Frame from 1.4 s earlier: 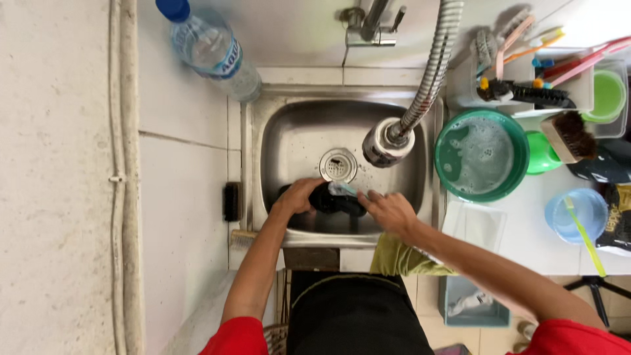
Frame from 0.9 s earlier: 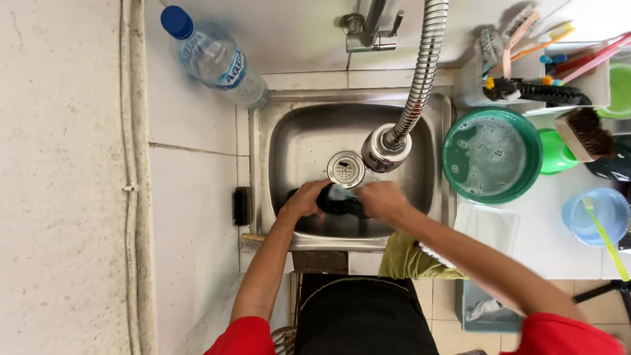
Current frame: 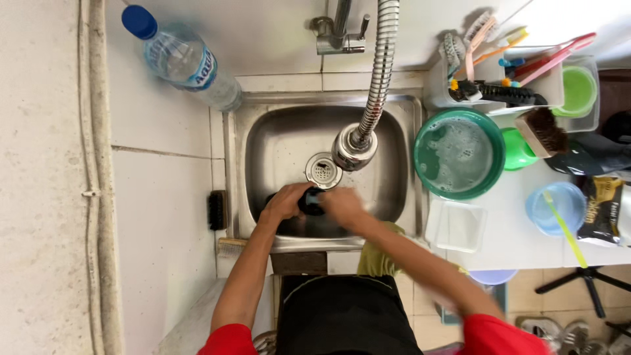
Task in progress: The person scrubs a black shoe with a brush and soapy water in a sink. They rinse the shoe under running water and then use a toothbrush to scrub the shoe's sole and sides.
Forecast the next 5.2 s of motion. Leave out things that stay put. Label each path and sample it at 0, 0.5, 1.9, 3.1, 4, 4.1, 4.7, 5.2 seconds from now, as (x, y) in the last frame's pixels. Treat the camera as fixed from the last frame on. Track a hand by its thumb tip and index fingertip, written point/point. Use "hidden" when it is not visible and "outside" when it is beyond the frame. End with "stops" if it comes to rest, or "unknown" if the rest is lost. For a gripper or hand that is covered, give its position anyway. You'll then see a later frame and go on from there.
black shoe: (311, 203) (311, 206) (319, 204) (307, 198) (276, 197) (275, 198) (278, 206) (279, 212)
light blue scrub brush with white bristles: (319, 198) (316, 204) (335, 193) (323, 205) (299, 216) (298, 216) (301, 219) (302, 224)
left hand: (304, 219)/(316, 183) (305, 225)/(319, 186) (314, 222)/(321, 181) (297, 215)/(298, 184) (235, 166)/(259, 174) (233, 169)/(257, 175) (234, 184)/(250, 186) (234, 184)/(251, 187)
right hand: (324, 204)/(324, 206) (320, 208)/(315, 207) (348, 196)/(360, 197) (316, 208)/(326, 211) (301, 223)/(302, 217) (299, 226)/(302, 220) (301, 219)/(306, 227) (300, 225)/(303, 228)

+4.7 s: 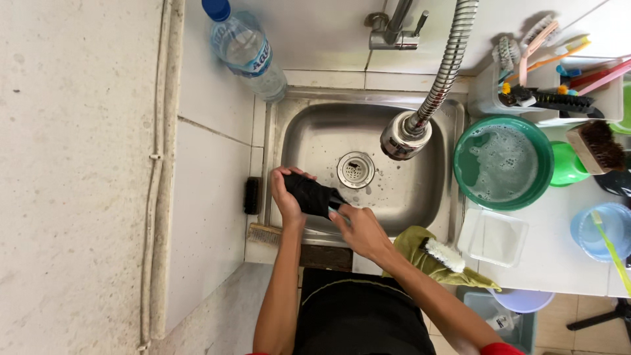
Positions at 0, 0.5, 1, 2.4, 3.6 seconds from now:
black shoe: (314, 196) (314, 201) (313, 199) (372, 204) (380, 189)
light blue scrub brush with white bristles: (334, 212) (334, 217) (348, 218) (395, 188) (383, 208)
left hand: (274, 170)/(288, 174) (274, 170)/(289, 175) (270, 169)/(280, 172) (369, 194)/(368, 188) (359, 197)/(359, 209)
right hand: (334, 212)/(337, 220) (333, 217)/(335, 221) (366, 241)/(371, 236) (411, 195)/(422, 204) (396, 224)/(385, 213)

